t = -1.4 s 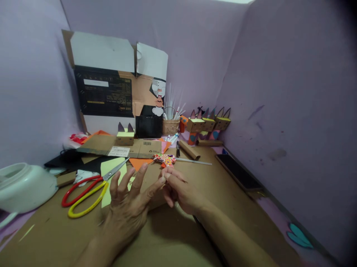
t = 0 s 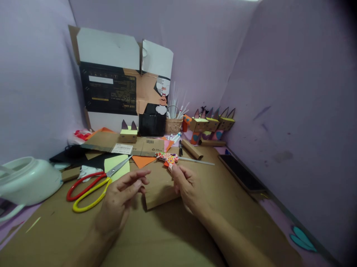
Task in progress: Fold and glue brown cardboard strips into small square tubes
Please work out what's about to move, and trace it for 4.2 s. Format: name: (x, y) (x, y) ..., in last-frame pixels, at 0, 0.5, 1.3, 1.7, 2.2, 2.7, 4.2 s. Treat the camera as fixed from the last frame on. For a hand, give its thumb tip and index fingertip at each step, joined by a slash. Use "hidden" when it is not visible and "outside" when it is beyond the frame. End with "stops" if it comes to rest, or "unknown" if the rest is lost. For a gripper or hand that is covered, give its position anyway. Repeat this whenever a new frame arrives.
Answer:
brown cardboard tube: (163, 197) (163, 197) (163, 197) (163, 197) (165, 183) (181, 192) (175, 181)
left hand: (142, 180)/(147, 174) (150, 185)/(152, 186) (158, 201)/(165, 178) (147, 185)/(145, 175) (156, 196)/(154, 177) (172, 200)/(171, 179) (159, 192)/(157, 178)
right hand: (174, 167)/(176, 182) (160, 184)/(156, 182) (167, 185)/(169, 188) (198, 153)/(199, 169) (181, 183)/(181, 156) (160, 210)/(164, 170) (180, 164)/(184, 165)

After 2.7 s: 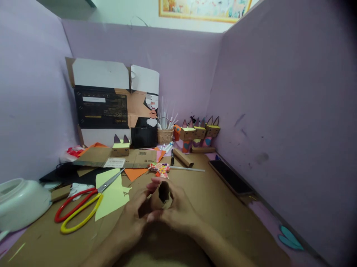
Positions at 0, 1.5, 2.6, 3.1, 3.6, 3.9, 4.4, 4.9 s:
brown cardboard tube: (162, 199) (161, 189) (152, 201) (149, 202) (157, 188) (156, 190) (152, 194) (155, 191)
left hand: (160, 210)/(160, 189) (148, 203)/(147, 190) (144, 207)/(148, 207) (142, 203)/(147, 204) (132, 187)/(133, 188) (138, 190)/(137, 194) (143, 193)/(135, 200) (136, 190)/(134, 192)
right hand: (146, 221)/(151, 180) (167, 173)/(173, 174) (159, 195)/(157, 195) (157, 197)/(155, 195) (163, 183)/(162, 183) (160, 187)/(161, 186) (155, 192)/(158, 191) (159, 187)/(161, 189)

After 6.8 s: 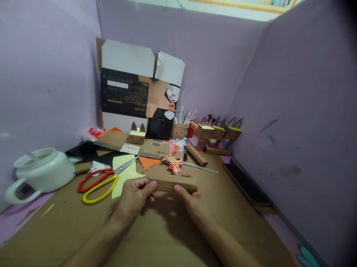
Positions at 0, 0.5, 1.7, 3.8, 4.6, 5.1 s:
brown cardboard tube: (171, 184) (168, 181) (159, 193) (131, 165) (124, 160) (145, 170)
left hand: (159, 182)/(155, 193) (153, 176)/(149, 188) (163, 207)/(166, 182) (142, 170)/(136, 170) (135, 162)/(131, 162) (153, 173)/(149, 171)
right hand: (174, 186)/(176, 179) (177, 181)/(179, 186) (167, 198)/(163, 219) (169, 254)/(176, 208) (149, 199)/(154, 183) (169, 174)/(165, 172)

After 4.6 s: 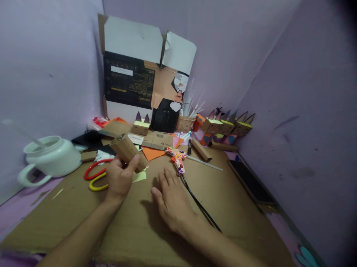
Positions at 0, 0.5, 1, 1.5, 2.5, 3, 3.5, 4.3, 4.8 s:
brown cardboard tube: (128, 152) (148, 162) (173, 176) (173, 179) (172, 187) (175, 186) (173, 178) (165, 175) (165, 194)
left hand: (139, 155)/(134, 154) (157, 167)/(153, 164) (165, 183)/(174, 169) (171, 184)/(174, 181) (174, 192)/(173, 194) (176, 189)/(175, 190) (164, 184)/(170, 179) (161, 175)/(158, 165) (164, 179)/(163, 178)
right hand: (152, 191)/(157, 175) (173, 169)/(169, 166) (166, 183)/(171, 163) (168, 186)/(172, 161) (170, 181)/(169, 172) (175, 175)/(174, 169) (180, 183)/(187, 178) (180, 168)/(180, 174) (180, 177)/(182, 182)

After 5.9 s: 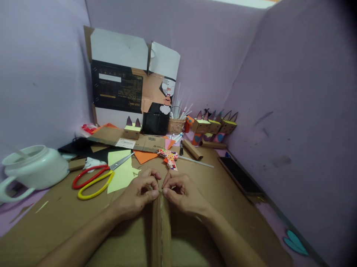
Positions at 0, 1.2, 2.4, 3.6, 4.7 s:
brown cardboard tube: (161, 231) (158, 179) (159, 182) (167, 173) (157, 161)
left hand: (159, 192)/(157, 197) (152, 170)/(145, 173) (157, 181)/(158, 176) (121, 153)/(119, 164) (145, 159)/(140, 162)
right hand: (163, 190)/(164, 200) (157, 188)/(162, 166) (163, 182)/(165, 183) (169, 171)/(171, 171) (190, 155)/(190, 154)

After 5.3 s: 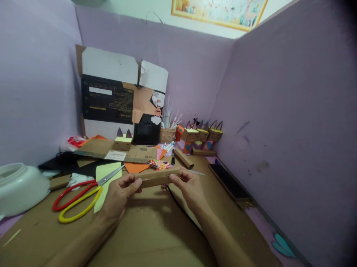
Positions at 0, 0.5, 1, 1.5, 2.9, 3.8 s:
brown cardboard tube: (158, 178) (157, 198) (155, 196) (158, 195) (156, 195) (142, 211)
left hand: (144, 179)/(142, 181) (153, 214)/(167, 199) (164, 215)/(164, 186) (162, 203)/(164, 194) (157, 199)/(160, 194) (151, 185)/(156, 192)
right hand: (170, 176)/(169, 181) (158, 204)/(157, 200) (150, 209)/(156, 179) (154, 202)/(154, 184) (158, 198)/(155, 188) (163, 187)/(159, 179)

